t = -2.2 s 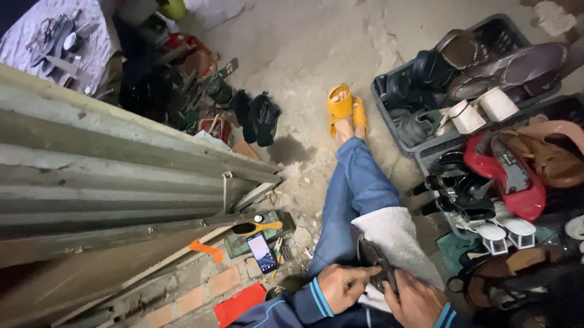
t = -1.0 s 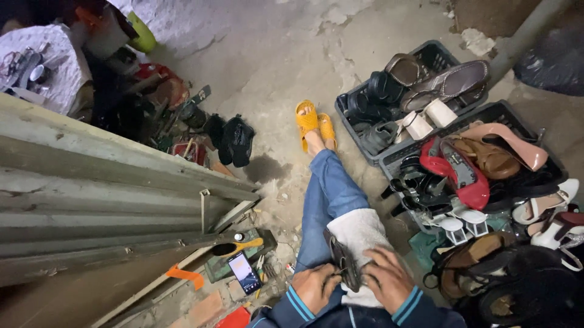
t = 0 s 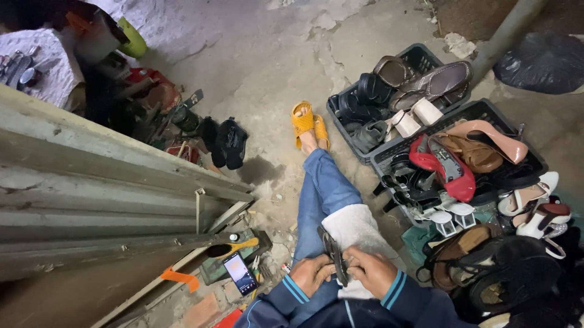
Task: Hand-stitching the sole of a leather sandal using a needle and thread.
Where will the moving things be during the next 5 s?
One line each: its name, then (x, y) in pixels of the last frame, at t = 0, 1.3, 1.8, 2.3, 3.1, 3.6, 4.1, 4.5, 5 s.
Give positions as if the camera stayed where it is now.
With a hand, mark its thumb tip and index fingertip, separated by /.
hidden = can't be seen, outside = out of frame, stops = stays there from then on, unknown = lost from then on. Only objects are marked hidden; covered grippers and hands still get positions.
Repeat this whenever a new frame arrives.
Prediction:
dark brown leather sandal: (334, 255) (328, 247) (338, 247) (346, 245) (347, 248) (347, 249) (346, 247) (343, 248) (339, 249)
stitching awl with metal needle: hidden hidden (311, 265) (318, 261) (331, 254) (333, 269) hidden hidden hidden
left hand: (335, 269)/(331, 271) (307, 259)/(312, 281) (324, 262)/(320, 269) (340, 263)/(345, 268) (343, 250)/(335, 257) (342, 263)/(342, 255) (337, 271)/(339, 275) (239, 288)/(236, 301) (319, 265)/(311, 249)
right hand: (353, 271)/(346, 259) (332, 276)/(332, 247) (356, 259)/(361, 247) (361, 256)/(363, 252) (365, 260)/(361, 251) (361, 261)/(363, 262) (361, 259)/(363, 264) (359, 259)/(362, 264) (356, 260)/(361, 265)

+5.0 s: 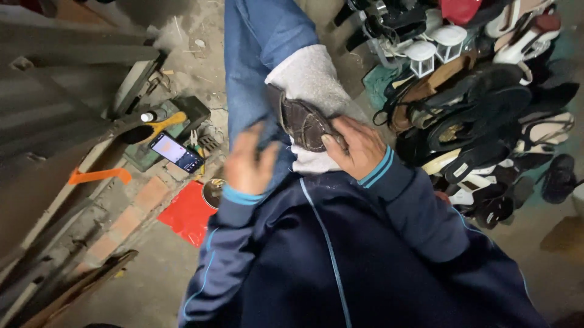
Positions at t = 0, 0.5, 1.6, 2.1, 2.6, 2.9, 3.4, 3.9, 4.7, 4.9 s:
dark brown leather sandal: (301, 121) (298, 120) (302, 118) (308, 114) (327, 104) (326, 102) (326, 101) (326, 98) (313, 124) (313, 125)
stitching awl with metal needle: hidden (301, 159) (311, 155) (314, 150) (304, 135) hidden hidden hidden hidden hidden
left hand: (277, 143)/(263, 125) (301, 159)/(311, 143) (316, 154)/(321, 135) (317, 149)/(327, 128) (308, 155)/(308, 127) (332, 138)/(338, 118) (334, 134)/(344, 115) (334, 134)/(341, 115) (303, 151)/(318, 129) (307, 148)/(317, 125)
right hand: (324, 133)/(331, 136) (347, 127)/(345, 118) (354, 147)/(348, 119) (333, 141)/(332, 133) (370, 108)/(366, 123) (362, 109)/(362, 122) (360, 113)/(357, 116) (356, 110)/(358, 120) (330, 142)/(337, 125) (332, 145)/(333, 122)

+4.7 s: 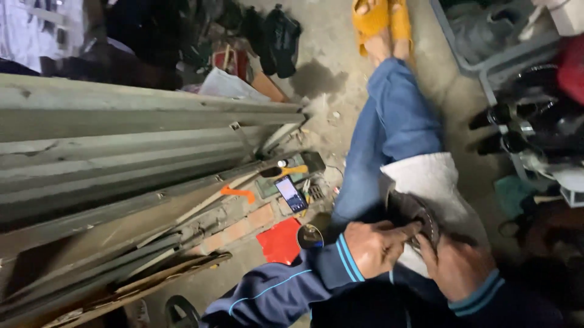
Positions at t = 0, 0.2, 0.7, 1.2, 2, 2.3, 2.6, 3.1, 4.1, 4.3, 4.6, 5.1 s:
dark brown leather sandal: (412, 217) (411, 216) (411, 214) (404, 208) (405, 212) (404, 214) (404, 214) (393, 215) (392, 217) (394, 216) (394, 224) (412, 223)
left hand: (396, 242)/(417, 228) (400, 240)/(417, 224) (395, 240)/(417, 228) (391, 237)/(410, 227) (391, 241)/(412, 228) (390, 241)/(411, 226) (398, 237)/(414, 228) (384, 235)/(387, 230) (388, 226)/(387, 229) (389, 225)/(385, 232) (380, 223)/(369, 226) (352, 218)/(342, 223)
right hand: (423, 236)/(436, 223) (425, 239)/(433, 217) (426, 240)/(439, 245) (418, 232)/(436, 235) (420, 234)/(436, 238) (419, 235)/(436, 237) (418, 235)/(435, 233) (480, 218)/(487, 217) (416, 223)/(413, 215) (418, 233)/(412, 223) (412, 239)/(407, 213) (396, 241)/(426, 201)

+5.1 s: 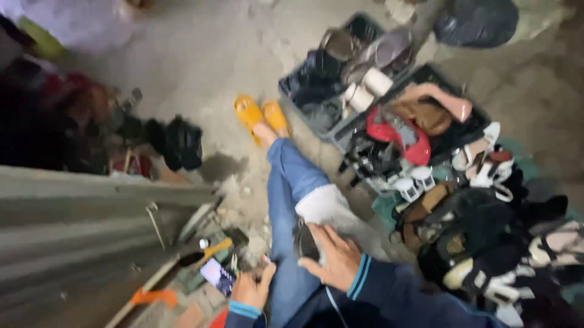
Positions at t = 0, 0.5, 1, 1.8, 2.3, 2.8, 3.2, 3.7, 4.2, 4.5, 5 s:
dark brown leather sandal: (308, 242) (309, 233) (310, 232) (312, 232) (311, 231) (312, 230) (312, 230) (311, 230) (311, 232) (309, 233) (306, 230)
stitching awl with metal needle: hidden (288, 255) (286, 250) (286, 244) (306, 243) (306, 242) (304, 242) hidden hidden hidden (302, 262)
left hand: (272, 269)/(267, 280) (283, 250)/(290, 272) (300, 248)/(298, 259) (298, 240)/(302, 238) (307, 237)/(300, 256) (313, 238)/(307, 239) (311, 239)/(303, 244) (314, 252)/(317, 251) (219, 293)/(220, 310) (274, 259)/(267, 244) (305, 262)/(312, 250)
right hand: (303, 262)/(309, 222) (327, 243)/(347, 251) (329, 238)/(353, 253) (329, 240)/(350, 252) (328, 242)/(350, 253) (328, 242)/(350, 253) (329, 242)/(349, 253) (329, 243)/(349, 254) (328, 241)/(350, 253) (327, 240)/(347, 254) (341, 236)/(352, 247)

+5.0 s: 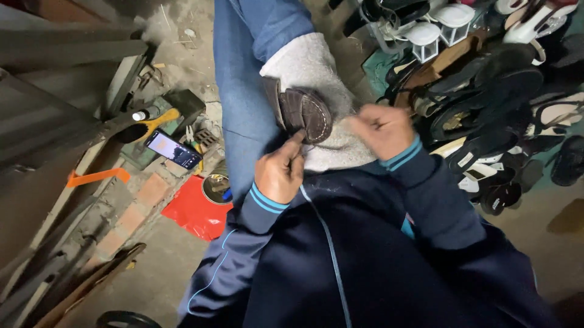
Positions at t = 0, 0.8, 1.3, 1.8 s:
stitching awl with metal needle: (294, 155) (300, 154) (301, 151) (304, 146)
left hand: (297, 154)/(307, 140) (303, 154)/(309, 129) (305, 151)/(313, 128) (306, 149)/(312, 124)
right hand: (347, 119)/(360, 132) (325, 118)/(326, 118) (324, 130)/(323, 102) (322, 122)/(339, 129)

